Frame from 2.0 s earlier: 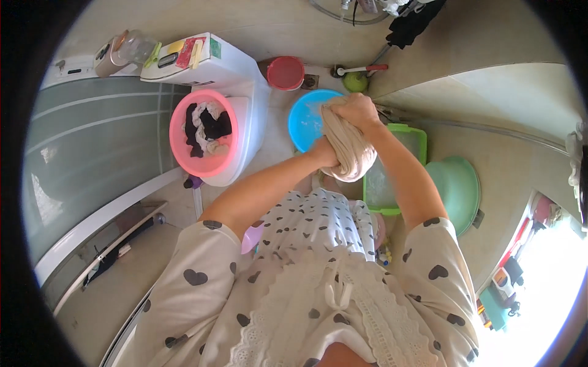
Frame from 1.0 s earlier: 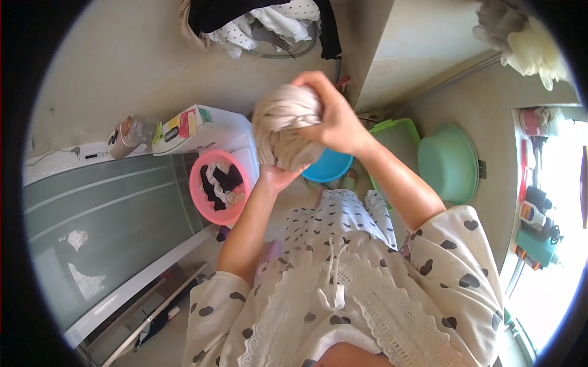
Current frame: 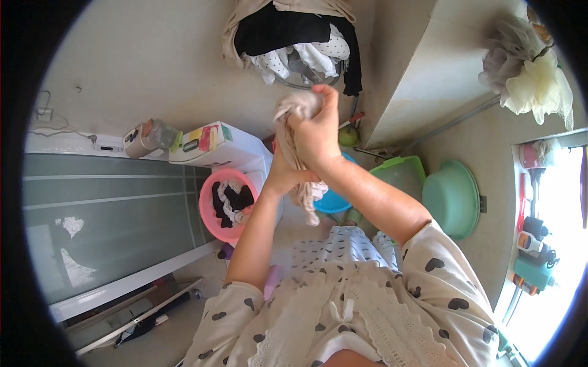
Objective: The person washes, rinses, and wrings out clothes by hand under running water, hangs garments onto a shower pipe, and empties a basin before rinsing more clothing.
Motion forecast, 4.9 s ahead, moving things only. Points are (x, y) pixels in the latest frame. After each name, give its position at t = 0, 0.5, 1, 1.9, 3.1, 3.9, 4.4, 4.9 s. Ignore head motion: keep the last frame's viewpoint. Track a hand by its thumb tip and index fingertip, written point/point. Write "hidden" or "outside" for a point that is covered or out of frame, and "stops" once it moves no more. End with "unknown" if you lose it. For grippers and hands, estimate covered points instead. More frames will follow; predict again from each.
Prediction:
beige garment: (296, 147) (287, 148) (305, 162) (316, 164) (352, 185) (276, 173) (283, 190) (301, 181)
left hand: (318, 177)/(290, 116) (257, 139)/(305, 132) (306, 174)/(324, 147) (307, 146)/(312, 144) (363, 212)/(374, 190) (267, 147)/(274, 145) (273, 167)/(292, 157) (298, 172)/(320, 162)
right hand: (293, 114)/(313, 89) (294, 128)/(261, 94) (287, 143)/(285, 137) (319, 137)/(324, 134) (327, 158)/(323, 163) (300, 147)/(289, 154) (285, 168)/(294, 148) (347, 150)/(308, 150)

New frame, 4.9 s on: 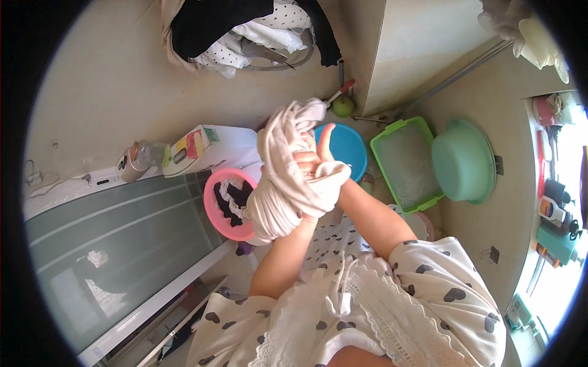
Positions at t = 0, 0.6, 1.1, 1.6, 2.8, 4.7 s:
beige garment: (289, 174) (286, 189) (299, 193) (285, 194) (288, 205) (364, 151)
left hand: (280, 168)/(303, 151) (314, 167)/(314, 158) (307, 155)/(313, 147) (287, 153)/(298, 144) (311, 177)/(316, 167) (294, 150)/(292, 137)
right hand: (336, 127)/(292, 136) (297, 154)/(293, 134) (307, 160)/(313, 129) (273, 133)/(277, 114) (293, 162)/(295, 154) (386, 154)/(385, 127)

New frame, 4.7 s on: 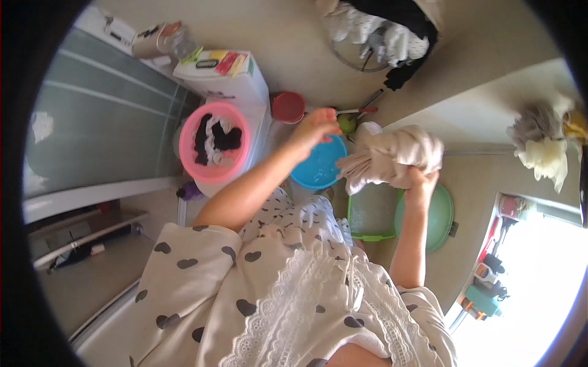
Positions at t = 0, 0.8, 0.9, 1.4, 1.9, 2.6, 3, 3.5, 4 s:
beige garment: (395, 156) (420, 180) (428, 180) (360, 144) (277, 142) (308, 131) (328, 129) (353, 122) (345, 102)
left hand: (336, 123)/(335, 114) (207, 158)/(210, 154) (214, 157)/(217, 153) (305, 197)/(294, 123) (274, 122)/(275, 101) (292, 148)/(306, 118) (304, 140)/(316, 113) (349, 136)/(353, 109) (276, 85)/(283, 59)
right hand: (412, 165)/(417, 149) (497, 209)/(499, 186) (489, 200)/(491, 174) (415, 156)/(412, 126) (263, 167)/(286, 115) (329, 168)/(327, 131) (344, 177)/(351, 141) (347, 150)/(358, 119) (399, 152)/(394, 116)

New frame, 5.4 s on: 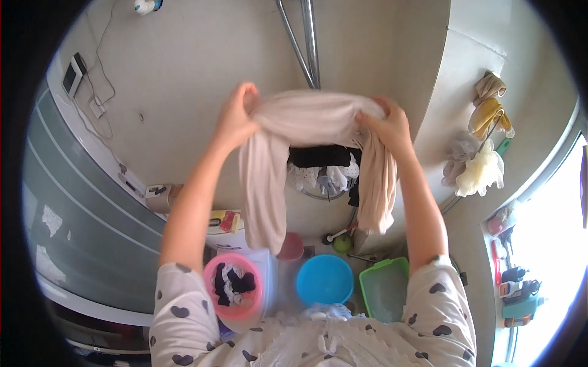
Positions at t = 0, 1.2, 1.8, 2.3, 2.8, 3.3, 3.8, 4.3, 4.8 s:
beige garment: (314, 116) (311, 129) (310, 125) (315, 126) (318, 125) (317, 124) (318, 127) hidden hidden
left hand: (261, 116)/(255, 93) (289, 167)/(274, 149) (289, 143)/(287, 134) (281, 156)/(272, 157) (317, 116)/(295, 120) (301, 124)/(283, 124) (291, 140)/(276, 139) (304, 307)/(300, 306) (304, 299)/(299, 303)
right hand: (352, 125)/(364, 108) (333, 131)/(343, 109) (333, 131)/(343, 108) (339, 136)/(352, 116) (337, 110)/(336, 108) (339, 117)/(348, 111) (349, 143)/(366, 134) (346, 301)/(344, 295) (346, 267)/(352, 261)

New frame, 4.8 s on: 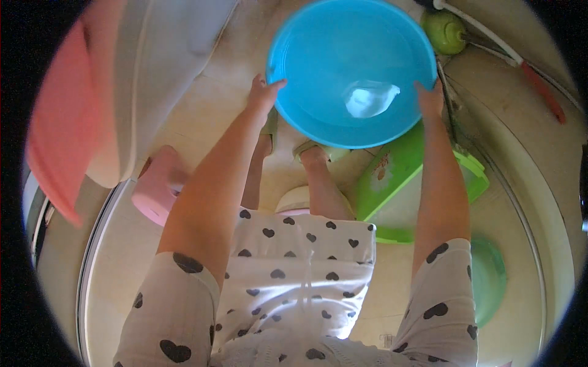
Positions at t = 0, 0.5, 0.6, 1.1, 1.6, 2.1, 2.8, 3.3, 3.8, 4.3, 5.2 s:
blue plastic basin: (351, 73) (350, 89) (349, 102) (331, 313) outside hidden hidden hidden hidden (397, 326) (397, 277)
left hand: (284, 80)/(267, 77) (259, 79)/(269, 82) (249, 97)/(263, 98) (149, 248)/(180, 230) (130, 276)/(148, 257) (127, 263)/(150, 248) (136, 261)/(166, 244) (138, 253)/(165, 237) (124, 255)/(142, 241) (108, 345)/(53, 279) (450, 275)/(488, 185)
right hand: (417, 80)/(430, 79) (427, 104)/(432, 106) (432, 110)/(437, 113) (539, 244)/(553, 215) unknown

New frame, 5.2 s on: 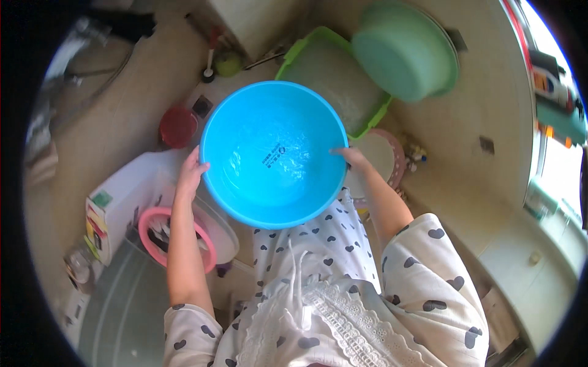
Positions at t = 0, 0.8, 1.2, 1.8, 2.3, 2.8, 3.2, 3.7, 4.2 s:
blue plastic basin: (274, 154) (390, 198) (387, 219) (402, 225) (400, 209) (286, 111) (236, 124) (243, 120) (233, 115)
left hand: (209, 165)/(207, 144) (238, 128)/(241, 102) (167, 205)/(161, 185) (179, 231)/(171, 212) (192, 225)/(186, 208) (223, 221)/(217, 206) (250, 243)/(243, 234) (276, 241)/(269, 236) (259, 235)/(251, 228)
right hand: (333, 149)/(335, 150) (387, 245)/(389, 238) (402, 234)/(399, 236) (423, 205)/(424, 203) (419, 177)/(422, 171) (318, 128)/(308, 98) (261, 110)/(269, 112) (274, 109)/(280, 98) (269, 123)/(263, 118)

